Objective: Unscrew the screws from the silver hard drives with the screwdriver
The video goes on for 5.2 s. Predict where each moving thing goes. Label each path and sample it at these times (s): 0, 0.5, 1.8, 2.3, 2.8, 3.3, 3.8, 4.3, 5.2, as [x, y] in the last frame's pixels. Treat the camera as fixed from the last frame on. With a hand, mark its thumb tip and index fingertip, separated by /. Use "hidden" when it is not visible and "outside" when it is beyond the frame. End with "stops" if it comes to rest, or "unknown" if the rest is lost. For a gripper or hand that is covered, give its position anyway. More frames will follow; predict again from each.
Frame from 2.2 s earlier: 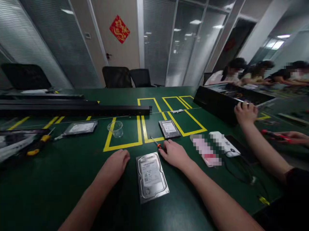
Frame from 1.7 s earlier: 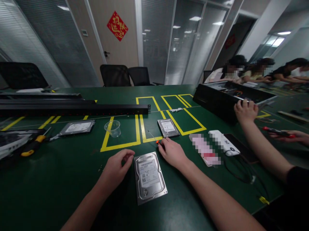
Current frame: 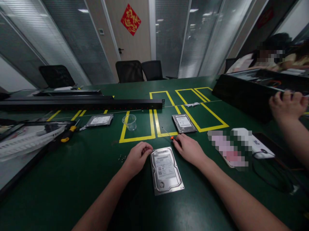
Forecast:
orange and black screwdriver: [172, 137] [172, 138] [171, 139] [171, 140] [166, 142] [160, 138] [149, 131] [150, 131] [151, 135]
right hand: [174, 141]/[176, 144] [174, 141]/[177, 144] [173, 140]/[173, 138] [174, 139]/[177, 130] [168, 142]/[171, 133] [161, 140]/[160, 126] [145, 133]/[141, 125] [146, 133]/[141, 125] [151, 127]/[145, 125]

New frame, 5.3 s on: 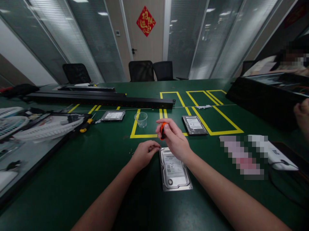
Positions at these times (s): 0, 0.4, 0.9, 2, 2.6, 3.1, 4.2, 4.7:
left hand: [159, 149]/[161, 149] [159, 149]/[161, 149] [159, 152]/[161, 148] [162, 155]/[161, 150] stops

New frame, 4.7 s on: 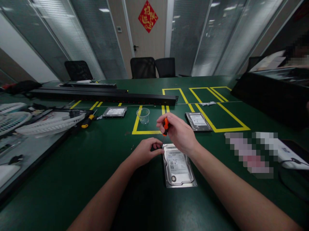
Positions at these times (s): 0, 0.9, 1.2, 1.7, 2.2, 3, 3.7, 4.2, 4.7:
right hand: [167, 115]/[160, 122] [166, 115]/[159, 125] [161, 119]/[163, 122] [163, 117]/[163, 122] [165, 115]/[161, 121] [162, 119]/[164, 122] [165, 116]/[159, 125] [164, 116]/[162, 124] [161, 119]/[162, 123]

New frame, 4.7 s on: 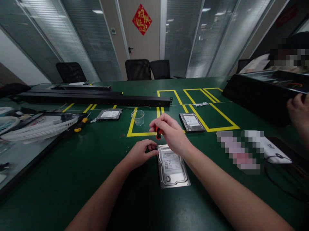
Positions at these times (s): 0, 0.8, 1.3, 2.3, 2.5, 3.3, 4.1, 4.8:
orange and black screwdriver: [158, 133] [159, 131] [192, 120] [189, 136] [190, 134] [186, 137] [183, 139] [183, 139]
left hand: [159, 152]/[158, 148] [160, 153]/[158, 148] [126, 139]/[125, 139] [140, 138]/[140, 141] [164, 140]/[167, 141] [174, 142]/[179, 143] stops
right hand: [154, 121]/[156, 125] [158, 116]/[153, 126] [190, 118]/[185, 125] [186, 137]/[185, 139] [186, 136]/[185, 138] [181, 138]/[184, 142] [179, 141]/[182, 144] [180, 141]/[182, 145]

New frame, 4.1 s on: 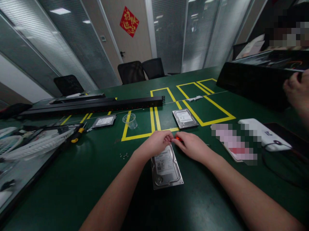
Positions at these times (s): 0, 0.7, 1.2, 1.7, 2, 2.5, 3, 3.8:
orange and black screwdriver: [177, 137] [176, 137] [177, 137] [177, 137] [177, 137] [177, 137] [177, 138] [189, 127]
right hand: [173, 140]/[176, 142] [173, 139]/[177, 143] [173, 139]/[176, 143] [173, 139]/[176, 142] [173, 139]/[176, 142] [173, 139]/[176, 142] [173, 139]/[176, 141] [183, 127]/[181, 130]

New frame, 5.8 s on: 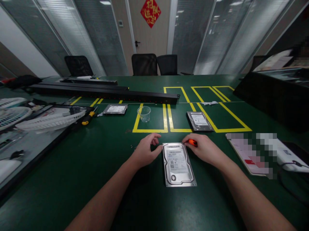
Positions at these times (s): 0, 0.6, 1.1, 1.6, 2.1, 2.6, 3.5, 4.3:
orange and black screwdriver: [191, 142] [203, 133] [199, 124] [196, 126] [196, 126] [192, 126] stops
left hand: [162, 146]/[162, 138] [164, 149]/[164, 140] [165, 152]/[165, 146] stops
right hand: [186, 143]/[182, 144] [193, 131]/[193, 134] [201, 109]/[199, 119] [199, 113]/[197, 122] [201, 113]/[195, 122] [198, 114]/[190, 118] [201, 114]/[193, 122] [201, 114]/[192, 122]

